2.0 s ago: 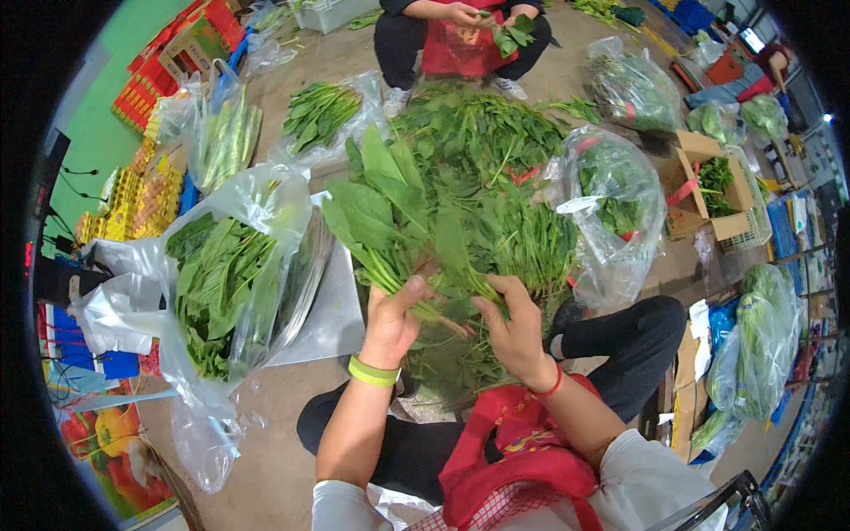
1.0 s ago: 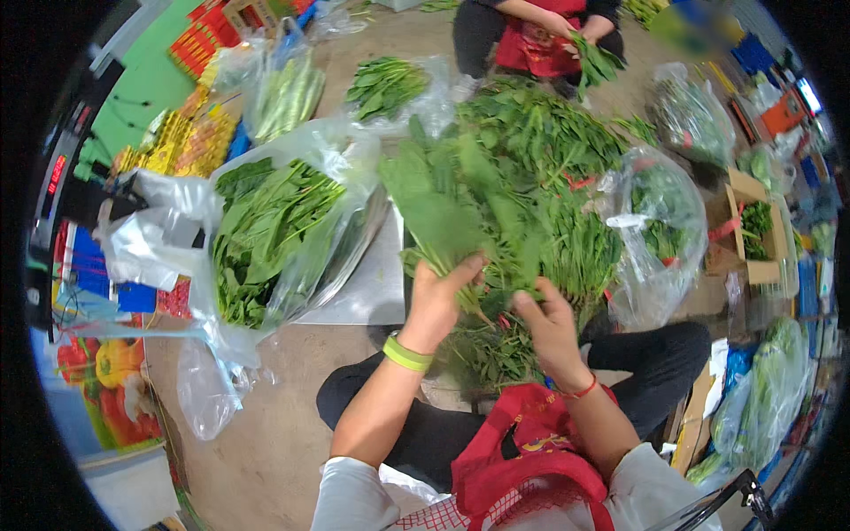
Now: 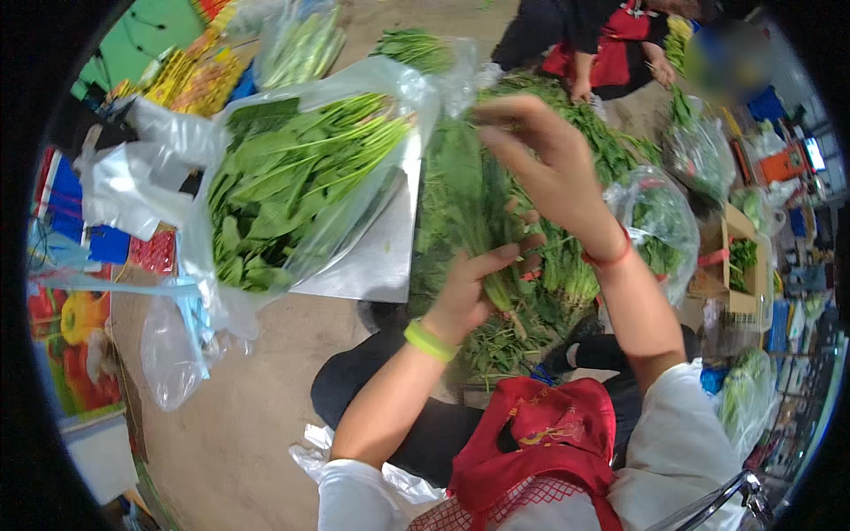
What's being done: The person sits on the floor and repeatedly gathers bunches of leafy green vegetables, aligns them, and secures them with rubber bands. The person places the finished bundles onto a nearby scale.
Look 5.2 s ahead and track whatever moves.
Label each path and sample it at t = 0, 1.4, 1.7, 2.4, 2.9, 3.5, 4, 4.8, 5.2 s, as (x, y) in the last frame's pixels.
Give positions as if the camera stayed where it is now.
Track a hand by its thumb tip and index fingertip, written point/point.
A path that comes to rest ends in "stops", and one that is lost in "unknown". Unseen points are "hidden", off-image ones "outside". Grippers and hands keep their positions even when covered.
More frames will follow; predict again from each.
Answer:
bunch of spinach: (475, 219) (495, 222) (485, 236) (522, 206) (542, 204) (528, 205) (510, 211) (492, 226) (499, 209)
left hand: (513, 252)/(518, 214) (555, 261)/(546, 240) (521, 243)/(515, 225) (547, 277)/(508, 214) (518, 268)/(455, 217) (556, 291)/(565, 239) (550, 277)/(555, 239) (543, 266)/(535, 216) (543, 261)/(540, 223)
right hand: (487, 139)/(479, 116) (555, 284)/(557, 280) (608, 278)/(604, 273) (546, 283)/(537, 266) (571, 280)/(553, 267) (556, 294)/(540, 270) (550, 289)/(556, 275) (568, 265)/(568, 250) (536, 288)/(538, 272)

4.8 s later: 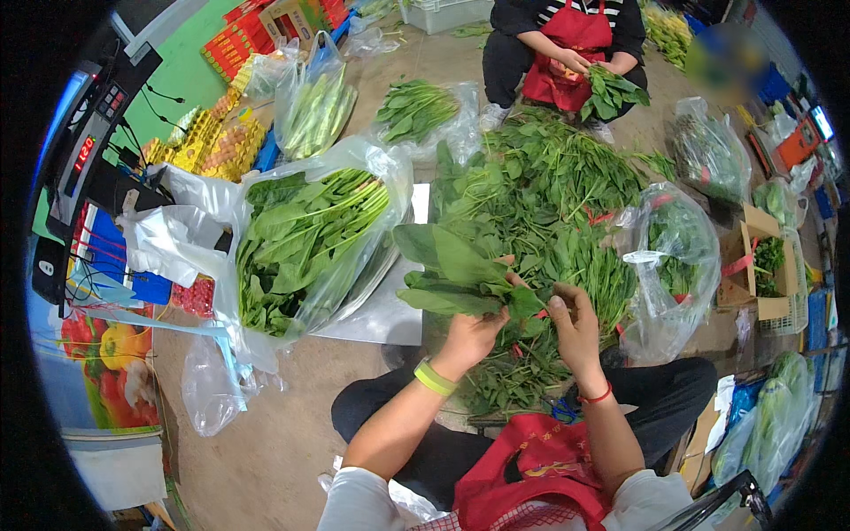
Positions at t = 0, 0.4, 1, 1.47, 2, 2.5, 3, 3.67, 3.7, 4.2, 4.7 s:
bunch of spinach: (465, 276) (474, 259) (489, 253) (506, 256) (479, 268) (476, 269) (466, 268) (483, 261) (482, 264) (475, 264) (459, 267)
left hand: (516, 308)/(506, 262) (517, 303)/(513, 267) (503, 309)/(496, 257) (483, 298)/(493, 247) (502, 293)/(518, 271) (506, 291)/(516, 274) (489, 283)/(489, 255) (506, 304)/(510, 246) (505, 304)/(508, 247) (508, 306)/(494, 248) (492, 287)/(475, 252)
right hand: (552, 302)/(555, 287) (517, 328)/(521, 313) (541, 320)/(524, 313) (548, 317)/(538, 314) (533, 325)/(534, 326) (552, 317)/(550, 322) (567, 294)/(573, 286) (527, 332)/(534, 316) (525, 334)/(533, 318) (524, 330)/(531, 323) (556, 316)/(556, 309)

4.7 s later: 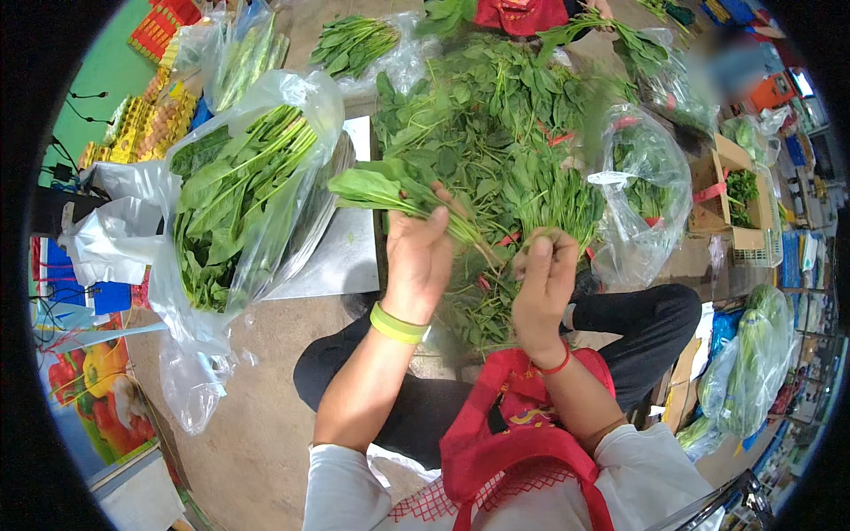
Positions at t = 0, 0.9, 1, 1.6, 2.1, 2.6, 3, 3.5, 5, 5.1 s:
bunch of spinach: (405, 195) (402, 188) (395, 181) (411, 191) (438, 182) (375, 113) (191, 210) hidden hidden hidden
left hand: (447, 213)/(423, 175) (454, 223)/(423, 169) (453, 227)/(415, 166) (446, 287)/(457, 216) (448, 279)/(451, 195) (180, 296)/(153, 314) (99, 302)/(103, 294) (132, 352)/(105, 358) (492, 236)/(502, 216) (494, 235)/(504, 214)
right hand: (527, 242)/(526, 234) (464, 265)/(460, 256) (462, 281)/(464, 273) (500, 295)/(500, 249) (449, 285)/(457, 223) (329, 148)/(336, 135) (161, 252)/(172, 248) (486, 311)/(488, 315) (575, 245)/(578, 243) (582, 239)/(584, 239)

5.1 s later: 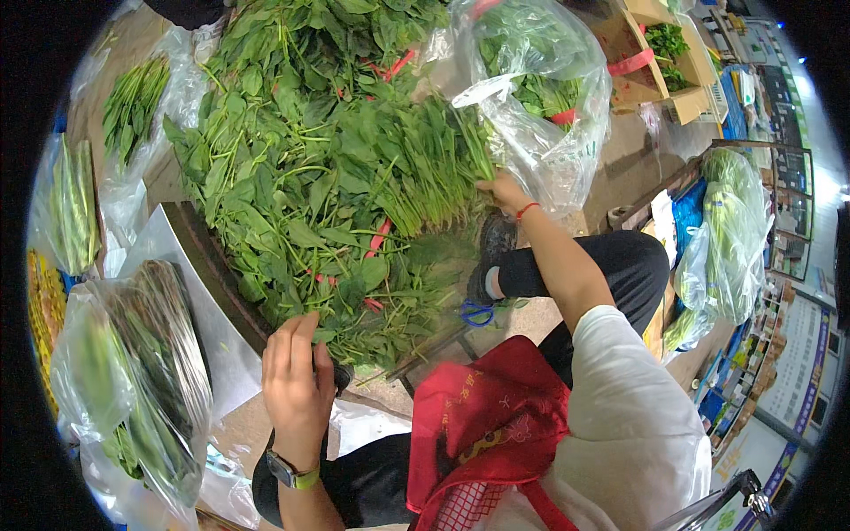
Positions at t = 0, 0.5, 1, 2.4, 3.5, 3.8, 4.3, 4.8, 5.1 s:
bunch of spinach: (471, 143) (483, 128) (475, 169) outside outside outside outside outside outside
left hand: (318, 347)/(312, 317) (320, 353)/(313, 323) (428, 373)/(412, 329) outside outside/(478, 517) outside/(454, 511) outside/(375, 528) outside outside
right hand: (474, 182)/(477, 177) (501, 152)/(500, 155) (508, 323)/(491, 255) outside/(506, 523) (490, 512)/(496, 489) (518, 510)/(512, 497) (559, 449)/(543, 434) outside (460, 526)/(463, 525)

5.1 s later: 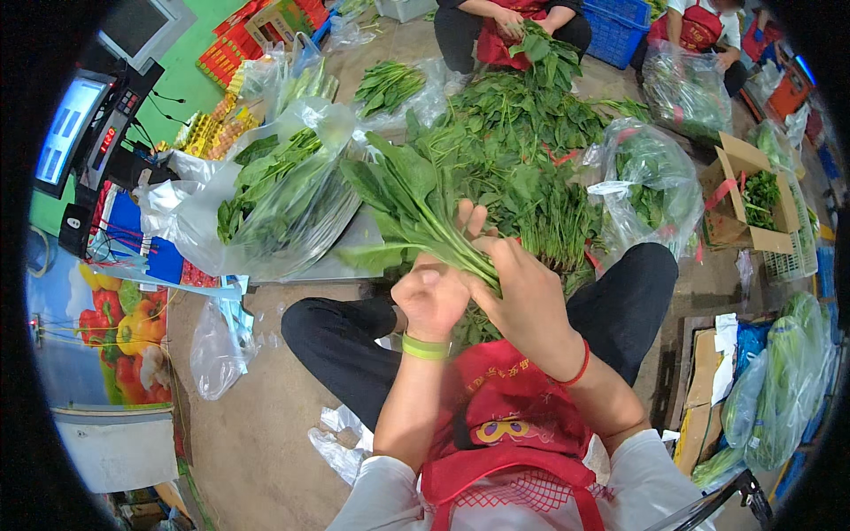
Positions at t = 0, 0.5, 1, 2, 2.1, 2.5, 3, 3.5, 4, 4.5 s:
bunch of spinach: (418, 212) (413, 203) (412, 212) (402, 213) (401, 217) (410, 231) (406, 234) (418, 241) (427, 240) (404, 226)
small green leaf: hidden hidden hidden (479, 225) (496, 219) (584, 237) (624, 250) hidden hidden hidden
left hand: (430, 272)/(448, 200) (450, 261)/(460, 213) (445, 263)/(456, 219) (429, 265)/(437, 218) (429, 264)/(434, 215) (419, 257)/(412, 211) (431, 238)/(422, 219) (436, 237)/(441, 227) (445, 240)/(452, 233) (441, 255)/(445, 224)
right hand: (471, 278)/(483, 247) (477, 270)/(482, 247) (485, 232)/(483, 230) (495, 235)/(493, 234) (509, 229)/(504, 225) (589, 245)/(581, 231) (609, 258)/(603, 250) (497, 279)/(501, 251) (492, 274)/(499, 256) (484, 313)/(483, 289)

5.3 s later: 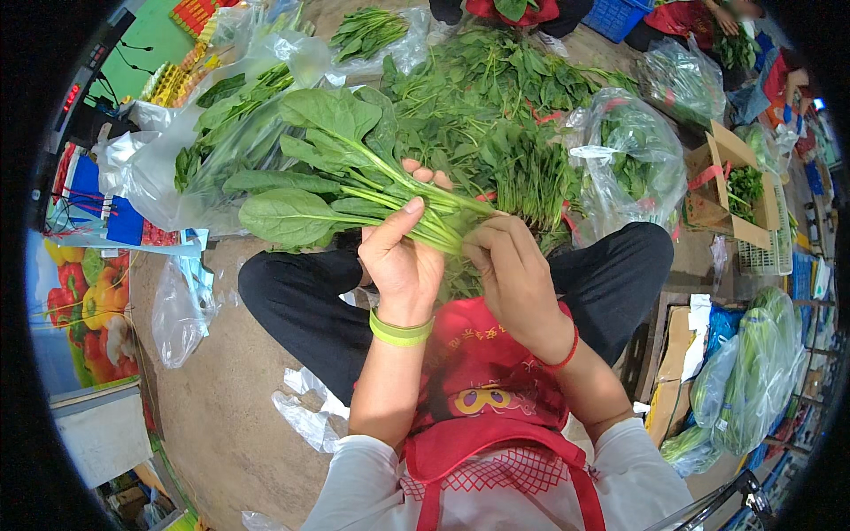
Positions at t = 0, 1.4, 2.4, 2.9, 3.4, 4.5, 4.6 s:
bunch of spinach: (356, 179) (361, 183) (350, 184) (346, 176) (352, 205) (399, 189) (401, 199)
left hand: (415, 205)/(402, 163) (404, 231)/(386, 147) (420, 228)/(402, 184) (410, 239)/(391, 176) (417, 218)/(376, 168) (432, 241)/(444, 217) (434, 239)/(451, 216)
right hand: (472, 254)/(476, 237) (516, 239)/(524, 214) (499, 189)/(505, 176) (455, 257)/(454, 243) (520, 208)/(517, 214) (451, 267)/(440, 253) (453, 271)/(439, 260)

